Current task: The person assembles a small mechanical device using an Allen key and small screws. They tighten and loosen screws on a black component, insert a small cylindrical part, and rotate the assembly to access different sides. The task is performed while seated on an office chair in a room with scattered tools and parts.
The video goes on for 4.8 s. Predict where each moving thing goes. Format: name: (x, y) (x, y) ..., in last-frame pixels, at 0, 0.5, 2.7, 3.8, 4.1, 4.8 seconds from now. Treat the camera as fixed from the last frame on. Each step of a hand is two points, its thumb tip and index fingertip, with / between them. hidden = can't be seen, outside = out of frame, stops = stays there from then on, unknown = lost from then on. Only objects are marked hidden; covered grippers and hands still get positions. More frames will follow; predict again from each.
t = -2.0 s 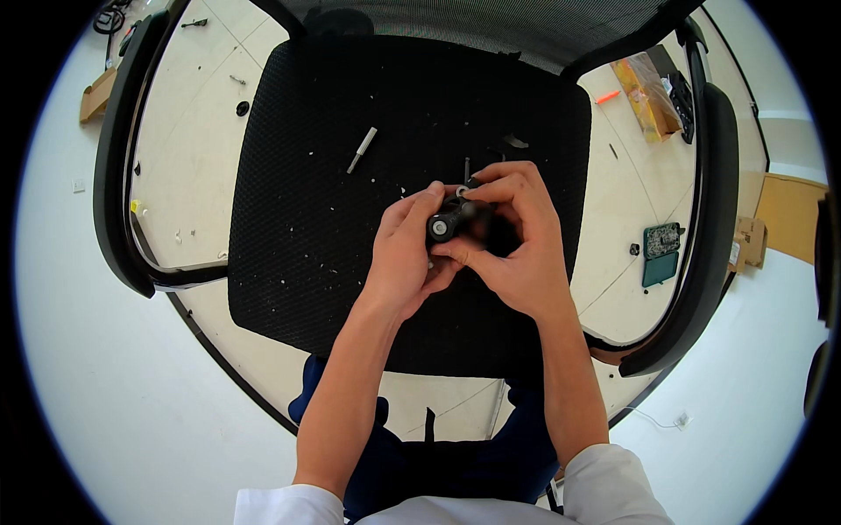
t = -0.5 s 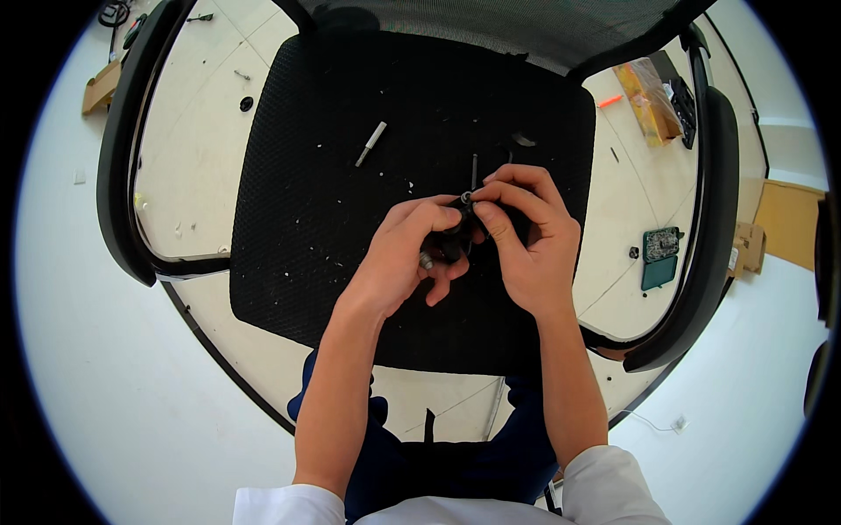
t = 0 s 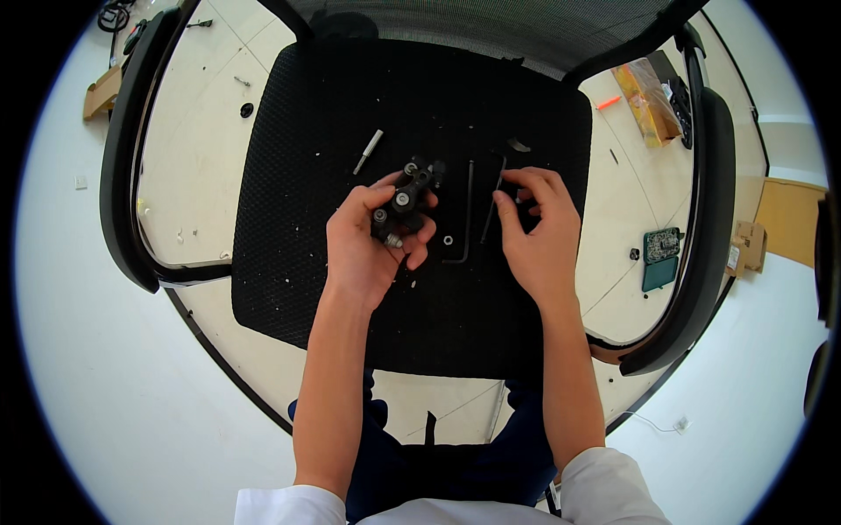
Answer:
thin black Allen key: (494, 199) (494, 195) (484, 221) (493, 210) (504, 204) (463, 199)
silver socket screw: (410, 168) (430, 210) (421, 210) (428, 211) (419, 200) (445, 204)
left hand: (381, 186)/(422, 179) (426, 212)/(402, 166) (412, 189)/(399, 180) (420, 190)/(400, 172) (390, 180)/(399, 170) (418, 174)/(425, 170)
right hand: (505, 197)/(509, 178) (493, 208)/(508, 199) (490, 211)/(478, 187) (544, 206)/(516, 182) (533, 189)/(519, 169) (469, 203)/(462, 220)

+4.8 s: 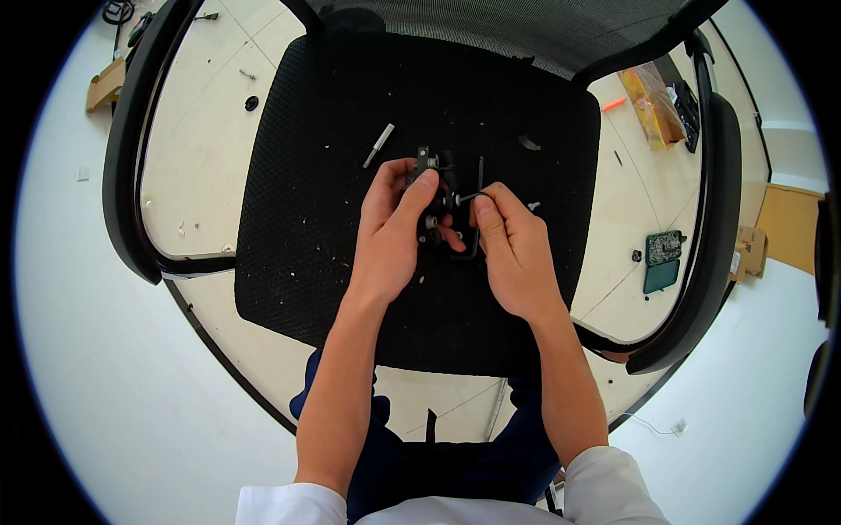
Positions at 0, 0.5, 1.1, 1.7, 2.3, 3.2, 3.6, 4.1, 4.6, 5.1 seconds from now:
black brake caliper: (432, 193) (432, 192) (439, 209) (429, 197) (417, 196) (442, 198) (407, 187) (440, 210) (427, 202) (428, 198)
thin black Allen key: (474, 196) (461, 199) (470, 219) (495, 197) (379, 148) (488, 224) (460, 199) (481, 241) (487, 209) (465, 134)
silver socket screw: (456, 199) (447, 203) (450, 219) (444, 215) (433, 200) (464, 221) (433, 199) (459, 230) (449, 217) (449, 213)
left hand: (430, 168)/(436, 166) (423, 170)/(430, 180) (430, 176)/(443, 192) (420, 176)/(432, 176) (398, 163)/(420, 167) (435, 185)/(431, 170) (389, 168)/(397, 157) (435, 187)/(438, 176) (417, 176)/(422, 166) (415, 174)/(425, 170)
right hand: (481, 200)/(472, 216) (463, 207)/(464, 216) (460, 229)/(478, 204) (541, 184)/(488, 192) (548, 208)/(520, 185) (545, 189)/(481, 193) (531, 193)/(474, 245) (605, 167)/(519, 204) (533, 184)/(474, 218) (579, 185)/(496, 227)

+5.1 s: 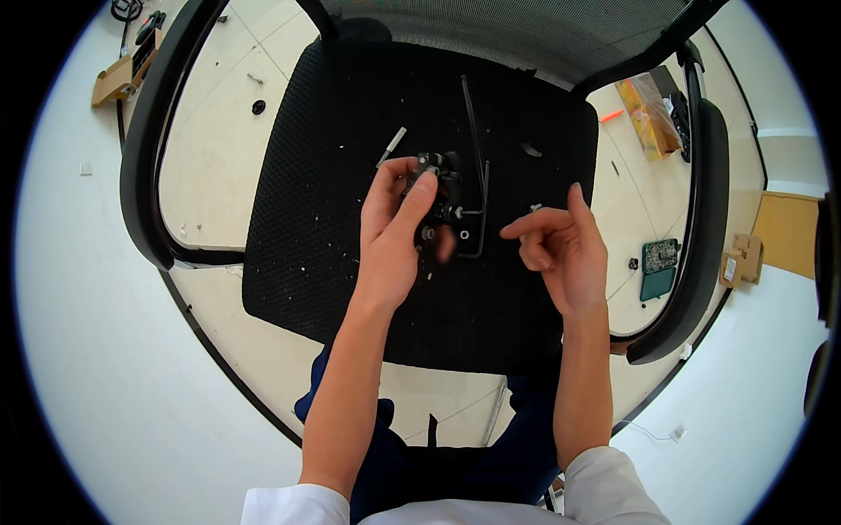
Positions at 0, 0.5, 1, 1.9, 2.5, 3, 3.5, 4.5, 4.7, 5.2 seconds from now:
black brake caliper: (439, 197) (448, 203) (433, 198) (431, 198) (444, 197) (439, 192) (440, 195) (416, 195) (409, 194) (404, 198)
thin black Allen key: (474, 138) (479, 229) (452, 139) (504, 132) stops
left hand: (428, 173)/(436, 171) (440, 179)/(447, 176) (420, 171)/(429, 169) (421, 169)/(431, 171) (451, 183)/(440, 176) (439, 175)/(434, 171) (439, 175)/(437, 174) (431, 197)/(413, 188) (422, 199)/(401, 186) (426, 196)/(415, 179)
right hand: (578, 186)/(501, 227) (578, 189)/(496, 248) (555, 189)/(485, 232) (544, 196)/(480, 245) (477, 214)/(476, 220) (476, 223)/(493, 198) (479, 225)/(498, 194) (536, 187)/(543, 176) (520, 200)/(531, 185) (499, 246)/(509, 227)

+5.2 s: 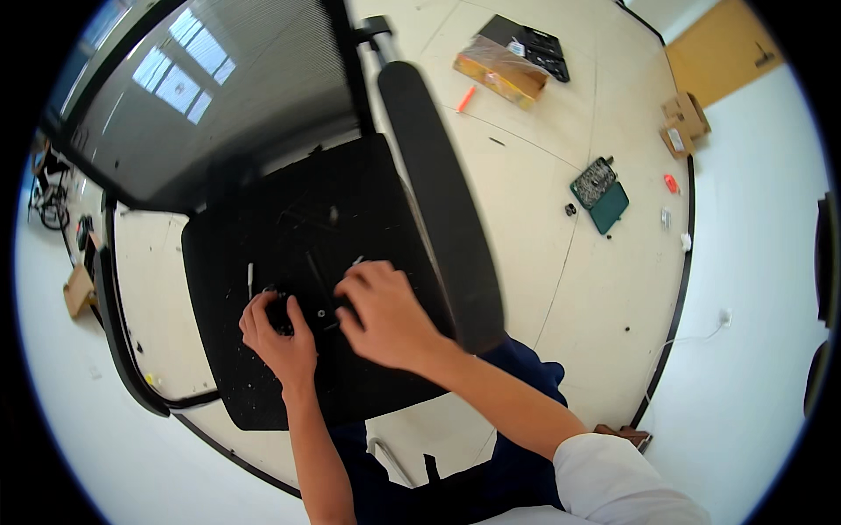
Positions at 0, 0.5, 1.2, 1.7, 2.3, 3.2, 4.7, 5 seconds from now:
small black lever arm: hidden (397, 65) (397, 65) (397, 65) (437, 111) (696, 233) (356, 307) (357, 290)
silver socket screw: hidden hidden hidden hidden hidden hidden (353, 313) (366, 296)
left hand: (289, 302)/(274, 296) (312, 322)/(302, 319) (410, 155)/(376, 196) (461, 282)/(408, 317) (437, 238)/(396, 302) (533, 472)/(526, 469) (358, 317)/(350, 310) (365, 311)/(360, 301)
right hand: (345, 311)/(344, 294) (384, 374)/(375, 346) (692, 332)/(691, 341) (550, 120)/(551, 122) (441, 123)/(438, 122) (672, 225)/(667, 242) (379, 309)/(369, 281) (381, 305)/(375, 278)

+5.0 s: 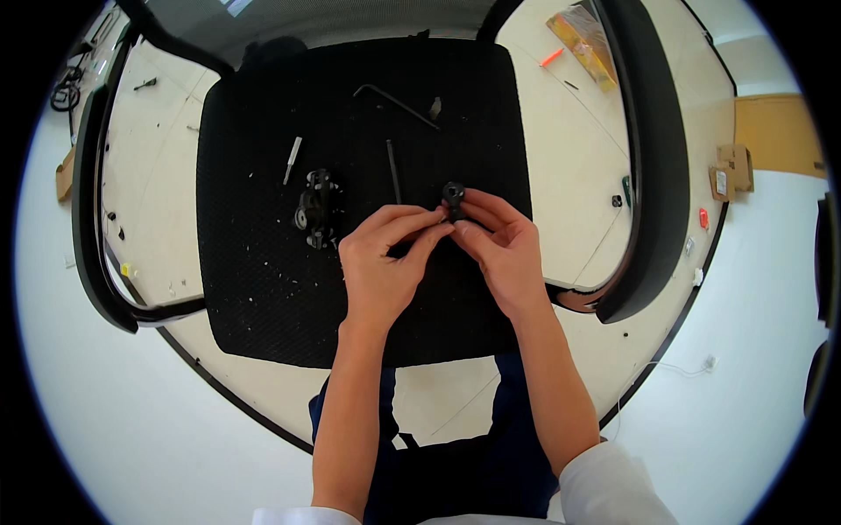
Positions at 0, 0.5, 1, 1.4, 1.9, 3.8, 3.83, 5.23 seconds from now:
small black lever arm: (453, 201) (404, 227) (392, 249) (316, 203) (333, 207) (419, 199) (421, 200) (415, 203)
silver socket screw: (444, 214) (425, 229) (419, 254) (342, 211) hidden (424, 188) (425, 189) hidden
small silver nut: hidden hidden hidden (384, 225) (396, 212) (438, 199) stops
left hand: (438, 231)/(436, 217) (417, 240)/(414, 225) (419, 259)/(401, 238) (347, 216)/(332, 199) (344, 202)/(370, 198) (423, 210)/(421, 186) (424, 210)/(422, 186) (417, 202)/(423, 188)
right hand: (456, 229)/(454, 196) (438, 227)/(427, 205) (425, 246)/(418, 226) (410, 224)/(405, 212) (407, 220)/(404, 210) (441, 207)/(440, 192) (441, 207)/(440, 192) (450, 218)/(451, 198)

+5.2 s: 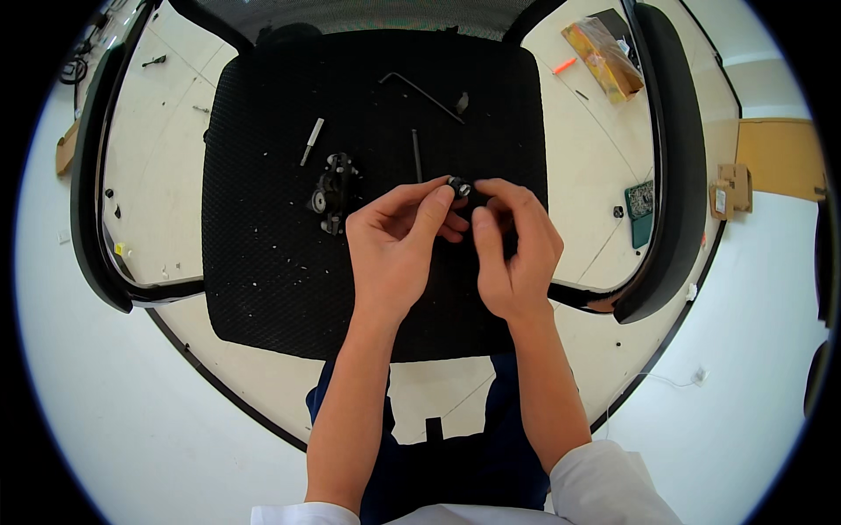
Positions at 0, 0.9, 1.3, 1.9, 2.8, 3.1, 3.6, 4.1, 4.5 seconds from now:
thick black Allen key: (417, 157) (417, 157) (417, 157) (417, 157) (417, 157) (414, 166) (429, 150) (435, 147) (435, 172)
small black lever arm: (460, 190) (450, 186) (459, 189) (464, 188) (366, 179) (385, 200) (386, 171) (393, 162) (397, 165)
small silver nut: (465, 189) (455, 184) (464, 190) (470, 192) (368, 175) hidden hidden hidden hidden
left hand: (447, 192)/(452, 179) (434, 186)/(445, 179) (450, 192)/(455, 182) (455, 199)/(456, 183) (379, 192)/(363, 157) (398, 202)/(390, 176) (399, 174)/(392, 153) (403, 164)/(396, 139) (404, 168)/(400, 143)
right hand: (477, 211)/(481, 192) (464, 232)/(462, 199) (476, 202)/(477, 186) (471, 197)/(478, 192) (447, 197)/(456, 190) (425, 196)/(444, 193) (463, 191)/(470, 186) (460, 189)/(475, 195) (456, 204)/(466, 208)

